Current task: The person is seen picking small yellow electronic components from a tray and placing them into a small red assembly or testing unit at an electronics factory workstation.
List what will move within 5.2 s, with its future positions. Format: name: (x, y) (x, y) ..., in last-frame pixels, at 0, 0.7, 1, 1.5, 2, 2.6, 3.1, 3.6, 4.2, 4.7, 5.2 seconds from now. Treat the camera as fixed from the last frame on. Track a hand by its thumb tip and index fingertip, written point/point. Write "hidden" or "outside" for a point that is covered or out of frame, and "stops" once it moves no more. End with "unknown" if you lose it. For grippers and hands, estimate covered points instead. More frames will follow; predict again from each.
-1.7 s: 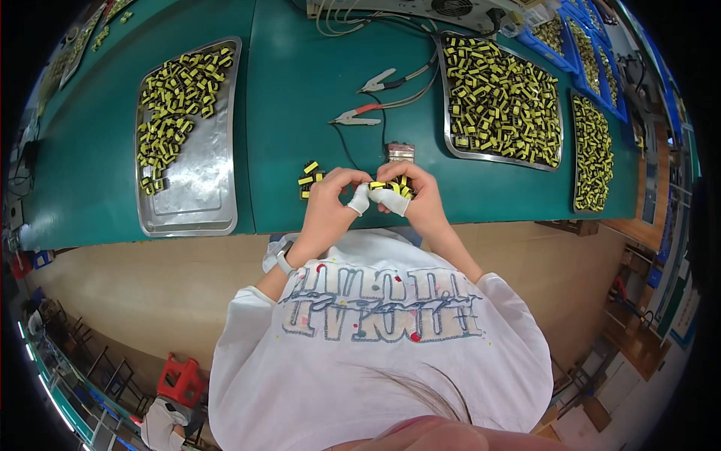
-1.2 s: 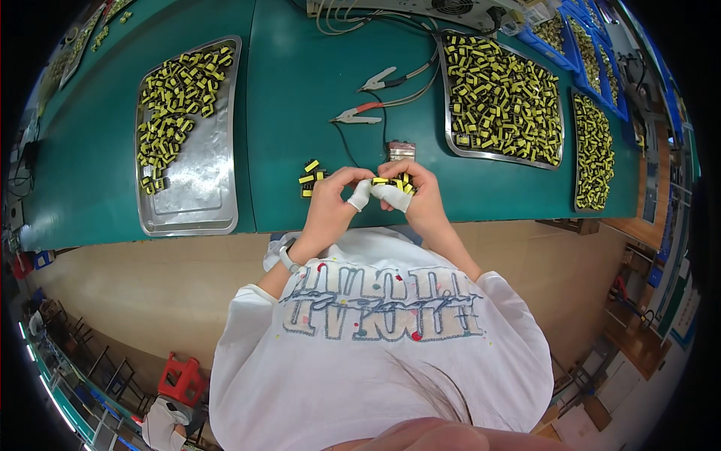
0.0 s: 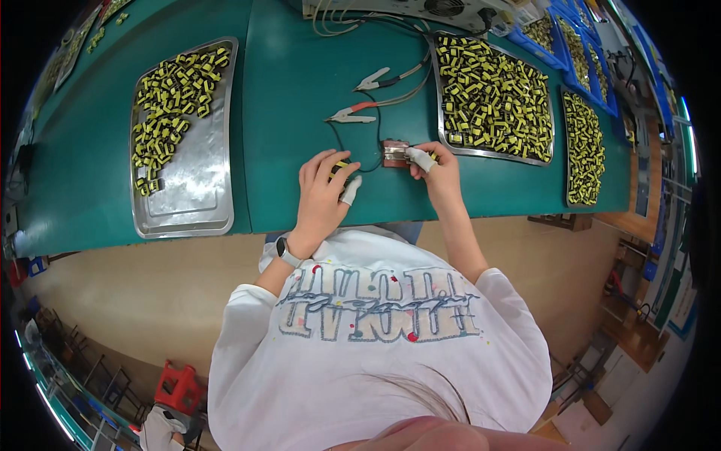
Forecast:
bunch of yellow and black components: (428, 157) (403, 180) (403, 183) (400, 179) hidden hidden hidden hidden hidden hidden hidden
small yellow and black component: hidden hidden hidden hidden (342, 164) (354, 161) (409, 155) (395, 168) hidden hidden hidden
small yellow and black component: hidden hidden hidden hidden (342, 177) (342, 177) (351, 177) (355, 182) (404, 154) hidden hidden
small yellow and black component: hidden hidden hidden hidden (339, 190) (339, 190) (339, 190) (339, 190) (339, 190) (367, 184) (410, 157)
left hand: (351, 183)/(357, 166) (374, 186)/(375, 173) (374, 188)/(374, 174) (372, 183)/(373, 170) (340, 200)/(323, 160) (340, 197)/(337, 159) (342, 193)/(356, 167) (358, 192)/(356, 174) (338, 199)/(347, 184) (371, 199)/(366, 176) (341, 191)/(340, 165)
right hand: (410, 154)/(411, 153) (381, 195)/(389, 173) (376, 199)/(388, 175) (377, 186)/(387, 171) (496, 86)/(505, 74) (365, 169)/(344, 153) (415, 166)/(408, 148) (395, 165)/(385, 157) (406, 150)/(412, 148) (380, 167)/(373, 175) (410, 164)/(409, 151)

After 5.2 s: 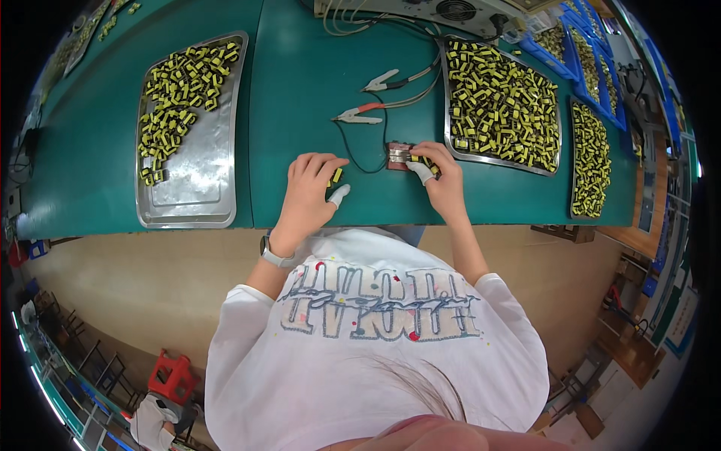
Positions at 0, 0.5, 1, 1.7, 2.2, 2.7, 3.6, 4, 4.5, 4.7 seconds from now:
small yellow and black component: (336, 175) (361, 180) (397, 160) (409, 159) (413, 149) (411, 156) hidden hidden hidden hidden
small yellow and black component: hidden hidden hidden (326, 173) (347, 171) (340, 171) (366, 183) (416, 157) stops
left hand: (343, 190)/(344, 164) (367, 192)/(361, 173) (346, 195)/(349, 169) (346, 184)/(333, 165) (356, 182)/(350, 162) (351, 183)/(343, 162) (365, 193)/(373, 172) (327, 172)/(335, 158) (305, 171)/(315, 156) (303, 174)/(313, 157)
right hand: (414, 166)/(414, 153) (401, 161)/(388, 163) (394, 170)/(393, 155) (406, 167)/(406, 153) (405, 158)/(410, 144) (407, 164)/(408, 149) (377, 182)/(373, 169) (414, 166)/(421, 153) (413, 166)/(415, 152) (412, 169)/(414, 153)

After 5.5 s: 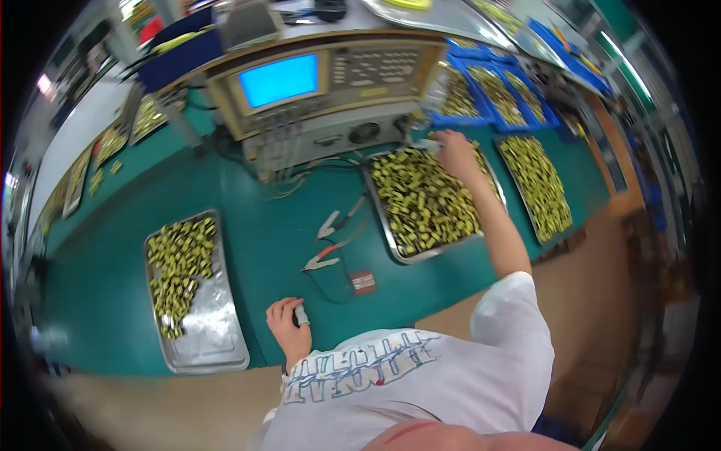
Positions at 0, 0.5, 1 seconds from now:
left hand: (297, 317)/(299, 303) (309, 303)/(308, 294) (292, 312)/(288, 302)
right hand: (440, 151)/(433, 138) (440, 125)/(446, 122) (479, 149)/(473, 127)

